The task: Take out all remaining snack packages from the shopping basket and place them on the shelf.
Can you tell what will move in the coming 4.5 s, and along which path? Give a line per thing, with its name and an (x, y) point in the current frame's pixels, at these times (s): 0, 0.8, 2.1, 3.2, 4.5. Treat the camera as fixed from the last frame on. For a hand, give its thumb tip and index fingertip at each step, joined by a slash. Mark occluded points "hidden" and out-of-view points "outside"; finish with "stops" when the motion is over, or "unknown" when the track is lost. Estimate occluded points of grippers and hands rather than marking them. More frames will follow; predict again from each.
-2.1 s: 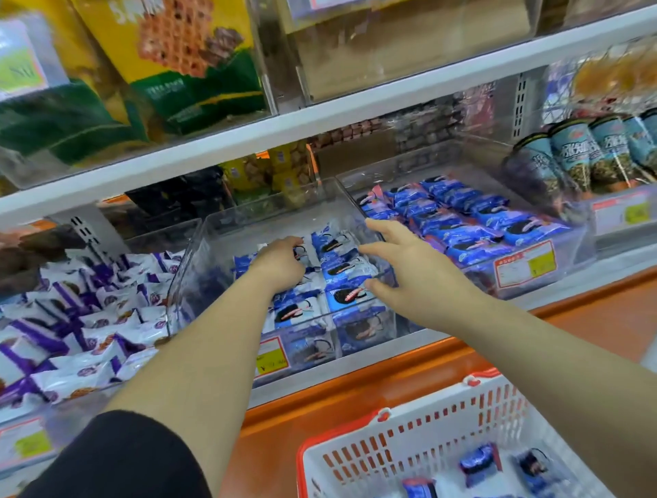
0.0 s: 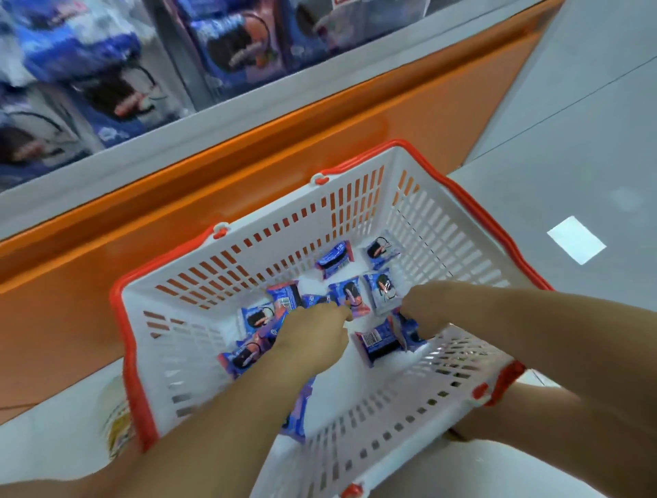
blue and white cookie packet: hidden (204, 148) outside hidden hidden
blue and white cookie packet: (383, 289) (383, 289) hidden (378, 288) outside
left hand: (342, 327)/(349, 318) (209, 184)/(158, 14) outside (313, 341)/(316, 322) outside
right hand: (419, 337)/(425, 326) (105, 69)/(153, 83) (80, 1)/outside (390, 299)/(385, 285) outside

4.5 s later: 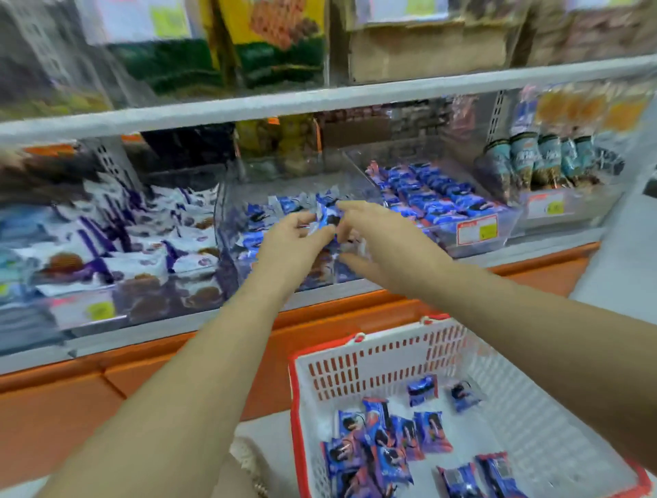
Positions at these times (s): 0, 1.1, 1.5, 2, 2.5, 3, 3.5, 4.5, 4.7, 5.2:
blue and white cookie packet: (327, 215) (255, 207) stops
blue and white cookie packet: (464, 394) (464, 394) (464, 394) (464, 394) (458, 395) (455, 411) (432, 369) (298, 184) (293, 194) (289, 203)
left hand: (339, 225)/(319, 215) (222, 204)/(225, 197) (223, 207)/(224, 196) (329, 261)/(342, 260) (402, 411)/(409, 408) (402, 444)/(405, 426) (407, 368)/(412, 351) (237, 219)/(245, 206) (239, 222)/(246, 209) (244, 222)/(248, 207)
right hand: (341, 256)/(341, 241) (259, 210)/(258, 203) (264, 221)/(255, 220) (358, 293)/(351, 295) (477, 398)/(458, 384) (475, 410)/(453, 393) (444, 384)/(427, 365) (315, 193)/(301, 176) (310, 198)/(299, 186) (302, 207)/(289, 203)

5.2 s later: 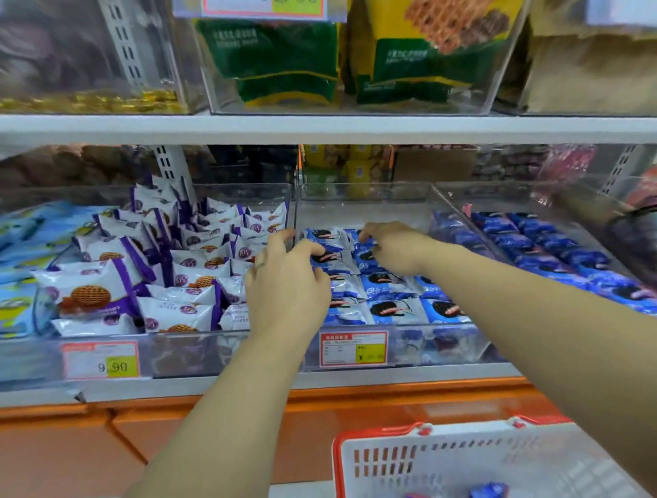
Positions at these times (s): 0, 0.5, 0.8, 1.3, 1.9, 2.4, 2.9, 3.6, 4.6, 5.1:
blue and pink cookie packet: outside outside outside outside outside (559, 460) (614, 287) (630, 260) (655, 288) outside
left hand: (315, 267)/(321, 248) (455, 434)/(468, 435) outside outside outside (542, 451)/(538, 430) (656, 312)/(597, 267) (646, 285)/(639, 252) outside outside
right hand: (379, 250)/(361, 241) (478, 482)/(459, 474) outside outside outside (583, 479)/(579, 462) outside outside outside outside

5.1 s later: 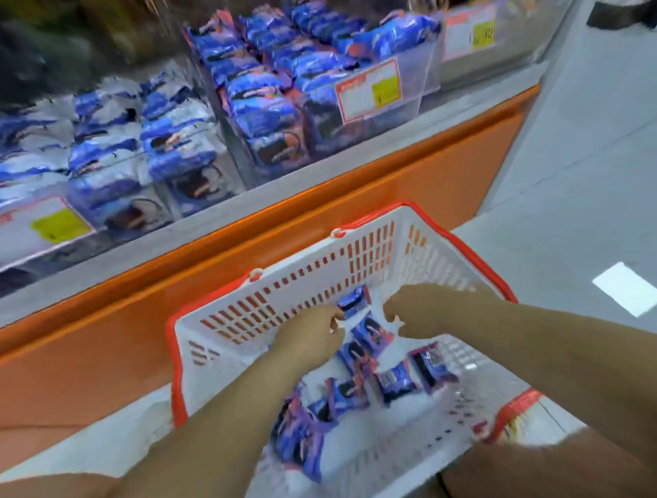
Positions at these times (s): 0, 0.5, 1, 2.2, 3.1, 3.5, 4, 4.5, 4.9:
blue and pink cookie packet: (347, 394) (361, 394) (343, 302) (349, 58) (334, 59) stops
blue and pink cookie packet: (357, 359) (357, 359) (357, 359) (357, 359) (357, 359) (357, 359) (363, 371) (357, 278) (351, 112)
left hand: (341, 326)/(344, 318) (354, 408)/(351, 380) (353, 323)/(346, 299) (351, 71)/(334, 43) (350, 288)/(361, 282) (337, 368)/(352, 350) (343, 367)/(353, 348) (356, 295)/(350, 261) (341, 144)/(332, 62)
right hand: (397, 326)/(389, 317) (392, 382)/(390, 379) (355, 325)/(349, 290) (397, 94)/(390, 35) (410, 291)/(394, 288) (385, 360)/(382, 351) (382, 370)/(383, 367) (355, 271)/(360, 252) (334, 87)/(343, 79)

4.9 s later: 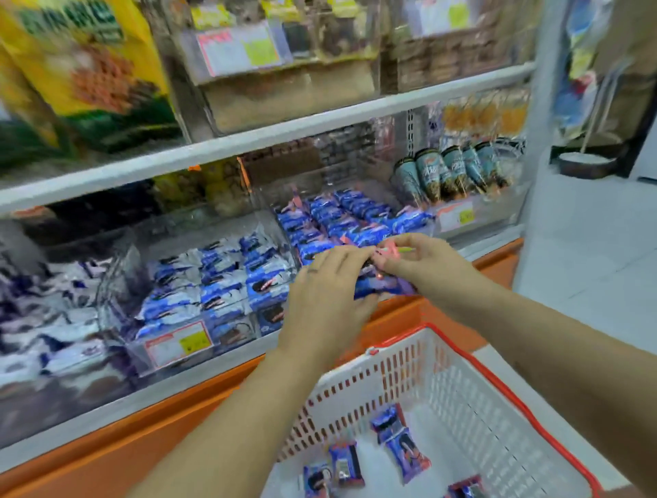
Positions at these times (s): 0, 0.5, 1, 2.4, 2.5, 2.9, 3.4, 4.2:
blue and pink cookie packet: (382, 273) (339, 243) (339, 247) hidden hidden (327, 253) stops
blue and pink cookie packet: (408, 454) (408, 454) (408, 454) (404, 456) (400, 465) (393, 379) (369, 220) (394, 209)
left hand: (377, 293)/(371, 250) (334, 252)/(328, 230) (343, 259)/(332, 233) (377, 466)/(381, 455) (377, 450)/(382, 431) (406, 405)/(394, 338) (376, 236)/(364, 195) (397, 206)/(382, 204)
right hand: (372, 262)/(376, 253) (378, 274)/(373, 241) (378, 282)/(371, 247) (410, 480)/(418, 457) (410, 486)/(413, 463) (406, 397)/(387, 373) (384, 230)/(384, 207) (420, 230)/(407, 203)

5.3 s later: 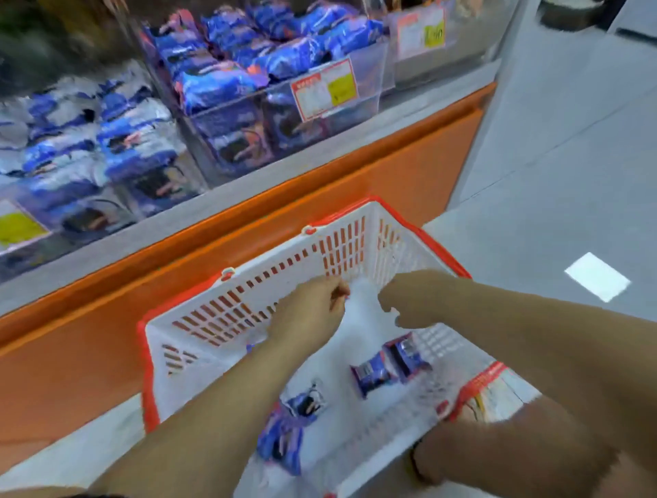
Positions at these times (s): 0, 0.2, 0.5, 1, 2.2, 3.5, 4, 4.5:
blue and pink cookie packet: (408, 356) (408, 356) (398, 358) (385, 315) (320, 27) (284, 32) hidden hidden
left hand: (343, 296)/(350, 292) (345, 361)/(351, 353) (352, 387)/(355, 382) (353, 333)/(354, 310) (331, 95)/(310, 14) (285, 36)/(274, 26) (285, 34)/(300, 11) (326, 356)/(335, 347)
right hand: (397, 316)/(384, 307) (401, 344)/(392, 336) (405, 379)/(395, 353) (396, 321)/(389, 310) (323, 77)/(322, 54) (346, 105)/(348, 47) (359, 137)/(345, 114) (370, 350)/(358, 334)

